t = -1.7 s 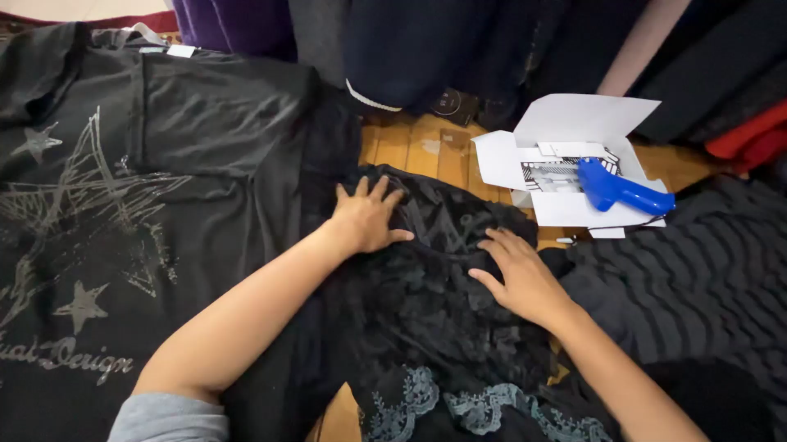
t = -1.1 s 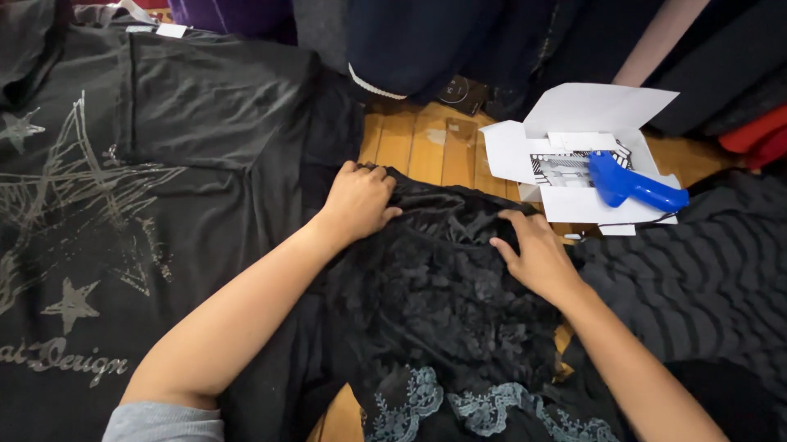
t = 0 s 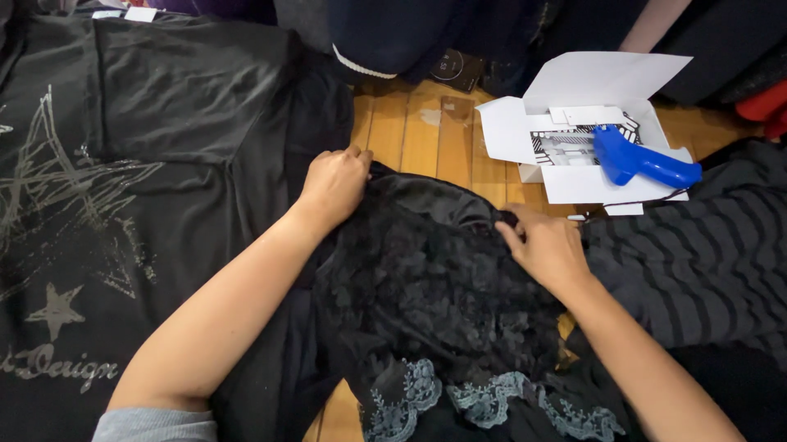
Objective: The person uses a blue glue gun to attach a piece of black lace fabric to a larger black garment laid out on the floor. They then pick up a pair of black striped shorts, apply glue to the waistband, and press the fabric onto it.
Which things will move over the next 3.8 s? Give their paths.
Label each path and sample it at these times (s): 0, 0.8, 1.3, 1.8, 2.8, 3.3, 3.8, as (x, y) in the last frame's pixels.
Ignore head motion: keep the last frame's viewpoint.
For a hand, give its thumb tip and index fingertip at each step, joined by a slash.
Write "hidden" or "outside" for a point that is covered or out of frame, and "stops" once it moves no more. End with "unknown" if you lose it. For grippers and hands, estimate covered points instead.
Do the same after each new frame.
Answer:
black dress with blue lace trim: (443, 317) (445, 304) (453, 326) (452, 326) (461, 312) (453, 320) (465, 340)
left hand: (366, 178)/(364, 161) (330, 115)/(353, 107) (445, 200)/(443, 224) (450, 217)/(453, 212) (387, 153)/(398, 158) (436, 196)/(438, 202) (478, 246)/(488, 242)
right hand: (501, 224)/(506, 211) (597, 176)/(586, 190) (483, 246)/(485, 192) (514, 233)/(516, 219) (599, 181)/(592, 178) (554, 208)/(574, 171) (497, 258)/(504, 253)

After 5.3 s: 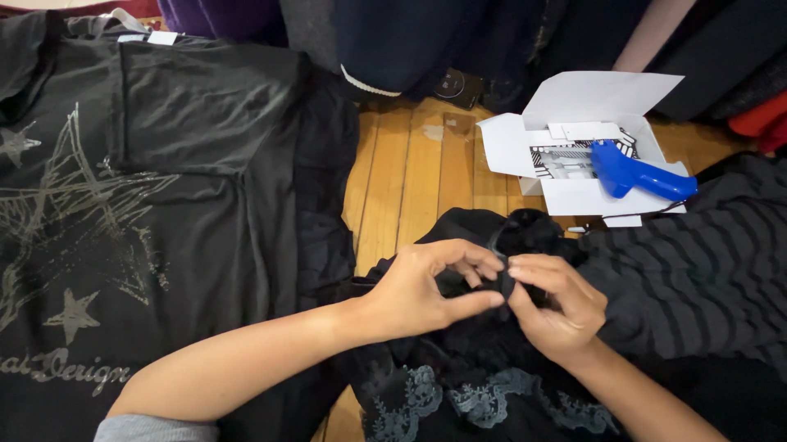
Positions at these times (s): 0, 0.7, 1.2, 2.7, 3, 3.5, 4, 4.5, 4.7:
black dress with blue lace trim: (467, 354) (466, 353) (464, 343) (467, 338) (467, 329) (456, 324) stops
blue tagging gun: (635, 173) (635, 173) (635, 173) (635, 173) (635, 173) (635, 173) (618, 167) (670, 160) (721, 160)
left hand: (499, 300)/(500, 265) (496, 288)/(487, 266) (475, 267)/(480, 262) (472, 255)/(474, 243) (437, 208)/(443, 200) (380, 159)/(385, 151) (383, 198)/(385, 193) (391, 184)/(393, 178) (437, 168)/(435, 161)
right hand: (507, 273)/(510, 272) (498, 282)/(501, 282) (506, 267)/(508, 262) (522, 258)/(521, 258) (530, 210)/(536, 177) (557, 249)/(544, 230) (630, 200)/(631, 161) (666, 184)/(672, 158) (674, 171)/(681, 161)

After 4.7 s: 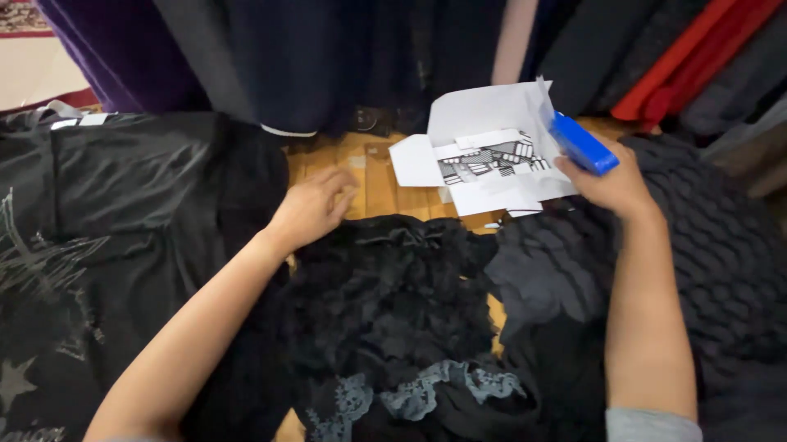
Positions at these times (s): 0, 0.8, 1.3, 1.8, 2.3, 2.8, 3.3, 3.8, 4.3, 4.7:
blue tagging gun: (583, 145) (621, 141) (587, 155) (442, 236) (415, 239) (416, 229) (419, 232) (426, 231) (430, 230) (431, 234)
black-and-white striped tag: hidden hidden (456, 144) (395, 241) (391, 230) (403, 234) (405, 241) (410, 245) (411, 242) (405, 237)
clear strip of plastic tag fasteners: (545, 104) (563, 85) (514, 125) (397, 213) (394, 223) (401, 218) (405, 225) (413, 225) stops
left hand: (353, 193)/(353, 187) (467, 151)/(459, 146) (439, 148)/(445, 122) (377, 218)/(376, 186) (380, 229)/(382, 202) (347, 215)/(344, 195) (360, 230)/(357, 225) (370, 215)/(382, 215) (374, 216)/(382, 213) (378, 217)/(378, 208)
right hand: (560, 161)/(566, 151) (562, 162)/(568, 155) (525, 167)/(534, 164) (401, 254)/(421, 252) (403, 252)/(419, 254) (408, 248)/(427, 259) (415, 250)/(428, 257) (420, 248)/(423, 249) stops

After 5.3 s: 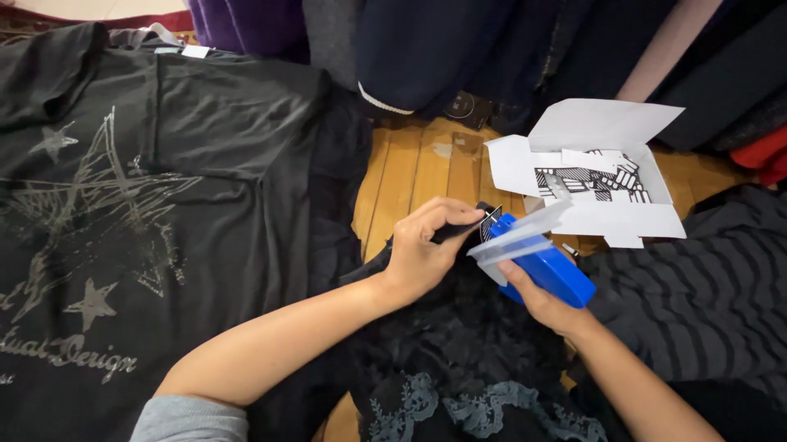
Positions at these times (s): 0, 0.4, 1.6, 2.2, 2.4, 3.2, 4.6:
blue tagging gun: (544, 264) (547, 259) (543, 253) (542, 249) (540, 245) (618, 214) (596, 188)
black-and-white striped tag: (486, 231) (487, 232) (482, 263) (471, 256) (471, 246) (437, 214) (459, 224)
clear strip of plastic tag fasteners: (510, 248) (520, 247) (491, 287) (461, 338) (461, 338) (461, 338) (482, 307)
left hand: (482, 223)/(480, 219) (485, 230)/(491, 223) (488, 240)/(486, 227) (491, 228)/(492, 217) (480, 220)/(473, 214) (430, 186)/(428, 186) (466, 199)/(477, 189)
right hand: (495, 257)/(506, 243) (494, 256)/(497, 235) (513, 263)/(506, 277) (507, 251)/(504, 274) (509, 250)/(507, 272) (572, 209)/(562, 232) (474, 293)/(470, 292)

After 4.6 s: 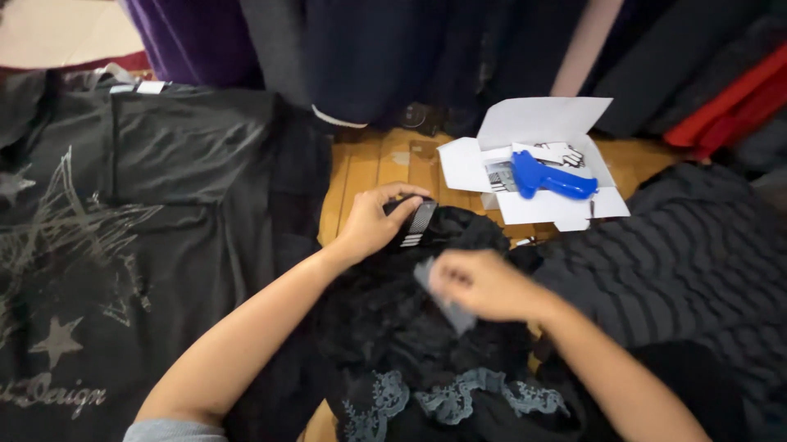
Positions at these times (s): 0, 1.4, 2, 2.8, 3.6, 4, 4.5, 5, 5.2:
black dress with blue lace trim: (430, 338) (438, 331) (449, 317) (435, 306) (451, 318) (461, 275) (470, 278) (459, 280) (453, 270)
black-and-white striped tag: (418, 223) (412, 249) (357, 238) (374, 176) (381, 199) hidden hidden hidden hidden
left hand: (421, 199)/(430, 189) (381, 215)/(389, 204) (338, 237)/(327, 236) (302, 159)/(299, 153) (353, 239)/(345, 233) (316, 179)/(319, 185) (300, 171)/(303, 174) (369, 240)/(364, 236) (340, 192)/(333, 191)
right hand: (437, 286)/(433, 286) (455, 248)/(453, 233) (545, 191)/(547, 188) (577, 168)/(586, 154) (509, 268)/(515, 249) (570, 196)/(567, 180) (570, 202)/(573, 195) (524, 259)/(514, 236) (531, 229)/(559, 193)

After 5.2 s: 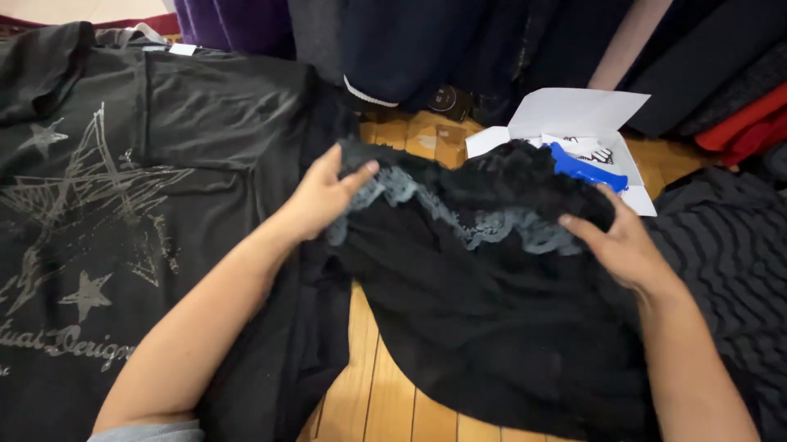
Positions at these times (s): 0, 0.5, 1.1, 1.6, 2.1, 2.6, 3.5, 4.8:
black dress with blue lace trim: (480, 252) (409, 306) (417, 317) (419, 315) (405, 307) (199, 248) (222, 185) (181, 213)
left hand: (375, 165)/(367, 163) (336, 255)/(317, 226) (395, 251)/(366, 211) (386, 245)/(353, 203) (369, 165)/(360, 129) outside (41, 47)/(3, 5) (18, 196)/(20, 186)
right hand: (563, 216)/(593, 183) (525, 301)/(526, 276) (512, 264)/(522, 244) (488, 258)/(527, 221) (510, 219)/(519, 218) outside (269, 49)/(258, 22) (277, 180)/(275, 165)

